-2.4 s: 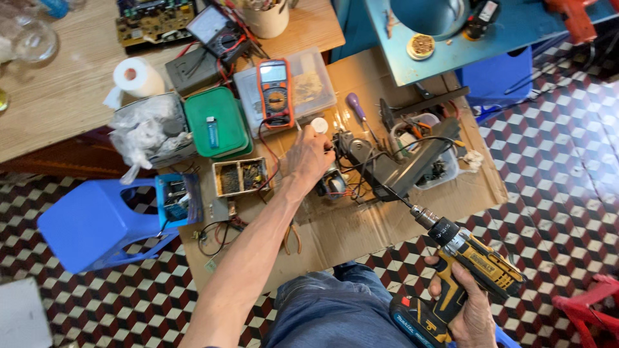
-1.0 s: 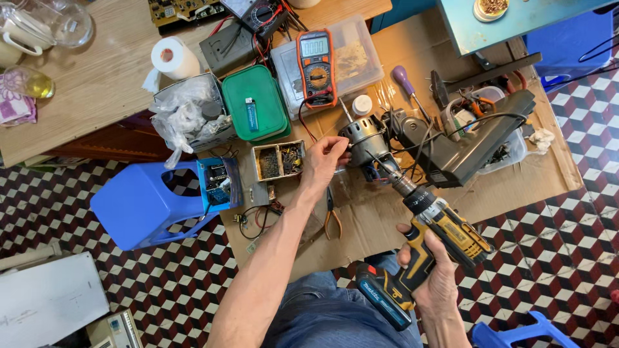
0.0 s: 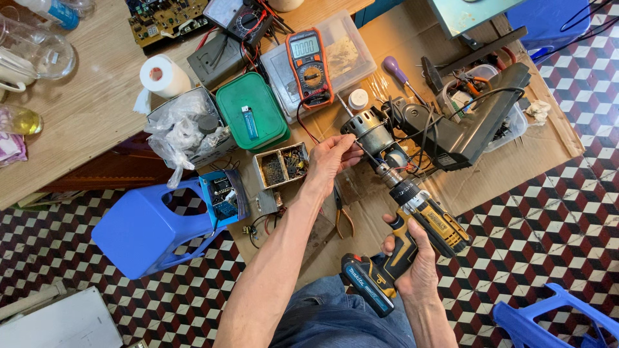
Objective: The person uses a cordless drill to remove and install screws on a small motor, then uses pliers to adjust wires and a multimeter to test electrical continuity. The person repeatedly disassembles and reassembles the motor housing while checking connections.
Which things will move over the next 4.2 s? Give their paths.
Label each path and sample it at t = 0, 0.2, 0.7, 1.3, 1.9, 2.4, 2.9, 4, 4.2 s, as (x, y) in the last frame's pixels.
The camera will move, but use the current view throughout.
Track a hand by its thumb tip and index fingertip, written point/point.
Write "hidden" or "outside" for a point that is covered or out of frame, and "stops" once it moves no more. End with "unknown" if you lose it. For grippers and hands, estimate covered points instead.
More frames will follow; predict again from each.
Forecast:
yellow and black cordless drill: (422, 224) (421, 224) (444, 230) (508, 228) (541, 201) outside (567, 158) (576, 138) (576, 138)
fan motor with wired black base: (414, 126) (414, 126) (414, 126) (404, 136) (400, 138) (402, 137) (416, 139) (426, 127) (418, 119)
left hand: (351, 137)/(352, 139) (351, 137)/(353, 139) (348, 139)/(350, 141) (379, 134)/(342, 140) (385, 130)/(370, 137) (393, 124)/(379, 131) (418, 123)/(405, 137) (372, 110)/(388, 141) (357, 106)/(366, 133)
right hand: (412, 224)/(404, 214) (412, 223)/(401, 214) (437, 232)/(427, 220) (488, 232)/(473, 222) (504, 212)/(484, 202) (597, 202)/(572, 185) (562, 152)/(540, 147) (537, 97)/(512, 96) (519, 95)/(494, 102)

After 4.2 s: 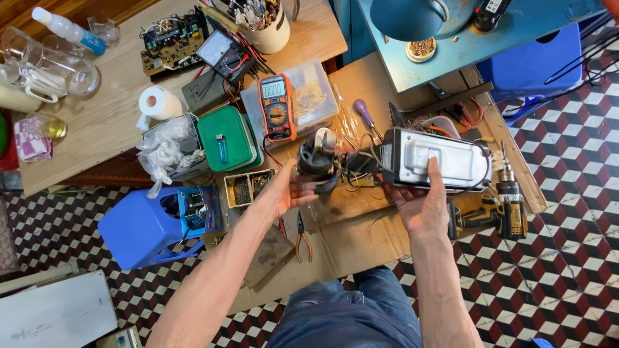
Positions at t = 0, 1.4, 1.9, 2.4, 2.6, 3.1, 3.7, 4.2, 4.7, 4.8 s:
yellow and black cordless drill: (503, 213) (503, 213) (503, 213) (503, 213) (503, 213) (512, 204) (582, 209) (419, 191) (354, 180) (353, 179)
fan motor with wired black base: (377, 164) (372, 167) (369, 163) (377, 155) (378, 153) (376, 164) (378, 157) (357, 147) (341, 142) (340, 143)
left hand: (297, 155)/(310, 178) (313, 209)/(316, 210) (335, 186)/(341, 181) (336, 173)/(341, 169) (336, 171)/(343, 169) (335, 186)/(339, 184) (336, 180)/(338, 177) (333, 167)/(337, 163) stops
right hand: (433, 165)/(421, 165) (440, 160)/(422, 160) (510, 220)/(506, 221) (484, 199)/(485, 203) (484, 201)/(485, 207) (479, 197)/(474, 212) (557, 207)/(556, 206) (456, 195)/(454, 180) (393, 179)/(400, 167) (392, 179)/(398, 168)

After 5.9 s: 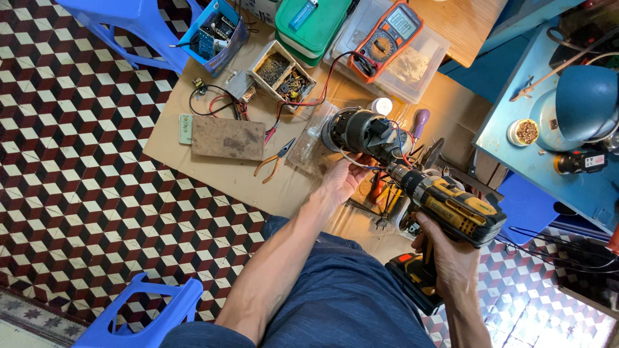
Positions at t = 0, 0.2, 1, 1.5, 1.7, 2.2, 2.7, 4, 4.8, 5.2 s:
yellow and black cordless drill: (449, 213) (451, 212) (458, 202) (453, 205) (453, 203) (454, 201) (455, 202) (456, 206) (470, 226) (470, 225)
left hand: (359, 152)/(362, 152) (359, 152)/(362, 153) (359, 154)/(362, 156) (360, 151)/(363, 152) (361, 149)/(364, 150) (362, 147)/(365, 147) (363, 146)/(367, 146) (366, 157)/(367, 155) (364, 152)/(368, 153) (368, 157)/(373, 159)
right hand: (420, 219)/(426, 214) (422, 218)/(428, 211) (426, 206)/(426, 203) (423, 207)/(423, 203) (423, 206)/(426, 203) (425, 206)/(429, 200) (426, 206)/(428, 198) (427, 211)/(432, 195) (441, 230)/(444, 221) (441, 229)/(444, 221)

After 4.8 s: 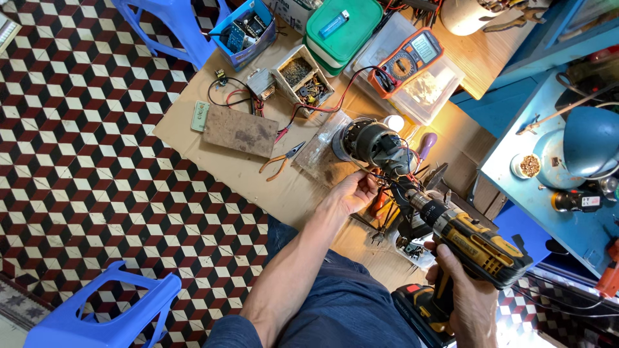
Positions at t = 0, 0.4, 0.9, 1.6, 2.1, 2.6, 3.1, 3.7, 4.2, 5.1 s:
yellow and black cordless drill: (470, 249) (470, 249) (477, 269) (453, 295) (449, 320) (435, 325) (435, 337) (425, 338) (408, 327) (335, 289)
orange-handled needle-nose pliers: (281, 160) (281, 160) (281, 160) (281, 160) (281, 160) (281, 160) (289, 164) (277, 179) (273, 182) (273, 182)
left hand: (369, 168)/(372, 170) (373, 174)/(377, 176) (318, 171)/(318, 173) (299, 130)/(303, 130) (295, 103)/(294, 112) (282, 82)/(284, 94) (288, 172)/(277, 160) (288, 199)/(286, 193) (236, 146)/(229, 140) (244, 160)/(246, 160)
right hand: (441, 251)/(443, 243) (441, 249)/(443, 243) (446, 263)/(451, 250) (406, 285)/(414, 277) (391, 312)/(399, 304) (379, 317)/(389, 310) (372, 323)/(382, 316) (363, 335)/(374, 328) (357, 313)/(367, 305) (325, 284)/(322, 279)

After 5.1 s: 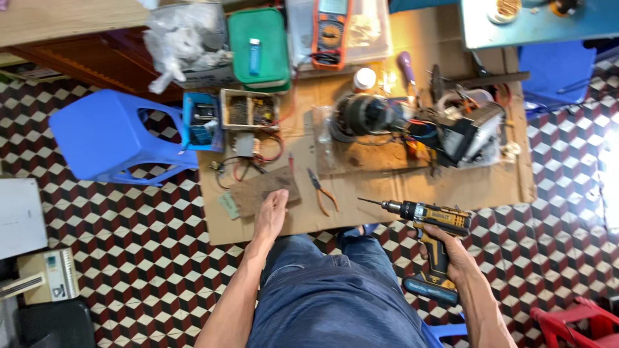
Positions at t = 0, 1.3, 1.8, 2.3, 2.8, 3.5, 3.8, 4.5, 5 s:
yellow and black cordless drill: (437, 224) (376, 178) (381, 179) stops
white two-compartment box of screws: (250, 110) (250, 110) (250, 110) (250, 110) (250, 110) (250, 110) (250, 110) (250, 110) (261, 115)
small grey metal transformer: (246, 145) (246, 145) (246, 145) (245, 142) (235, 144) outside outside (304, 5) (304, 5)
left hand: (285, 193)/(286, 193) (235, 171)/(229, 168) (247, 148)/(234, 118) (240, 154)/(238, 128) (232, 153)/(224, 127) outside (310, 7)/outside (228, 35)/(226, 29) (198, 167)/(185, 164)
right hand: (427, 228)/(420, 225) (368, 182)/(381, 174) (276, 160)/(279, 145) (305, 173)/(311, 160) (309, 178)/(315, 167) (319, 180)/(326, 171) (324, 182)/(331, 175) (297, 153)/(298, 149) (278, 117)/(288, 125)

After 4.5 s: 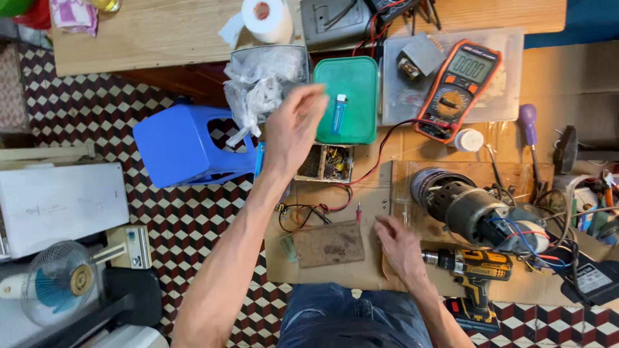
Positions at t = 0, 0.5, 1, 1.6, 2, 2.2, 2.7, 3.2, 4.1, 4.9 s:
white two-compartment box of screws: (327, 162) (336, 153) (337, 151) (335, 162) (339, 169) (331, 186) (297, 265) (322, 266) (324, 271) (324, 271)
left hand: (321, 108)/(318, 94) (267, 230)/(254, 219) (280, 187)/(245, 164) (272, 191)/(242, 159) (303, 204)/(280, 190) (306, 212)/(282, 184) (272, 281)/(263, 254) (285, 266)/(281, 244) (384, 222)/(387, 201) (278, 218)/(271, 209)
right hand: (378, 227)/(379, 218) (355, 159)/(364, 167) (359, 170)/(358, 170) (358, 171)/(359, 168) (361, 167)/(366, 173) (358, 172)/(360, 173) (320, 248)/(324, 246) (356, 264)/(361, 255) (404, 292)/(409, 284) (382, 283)/(386, 275)

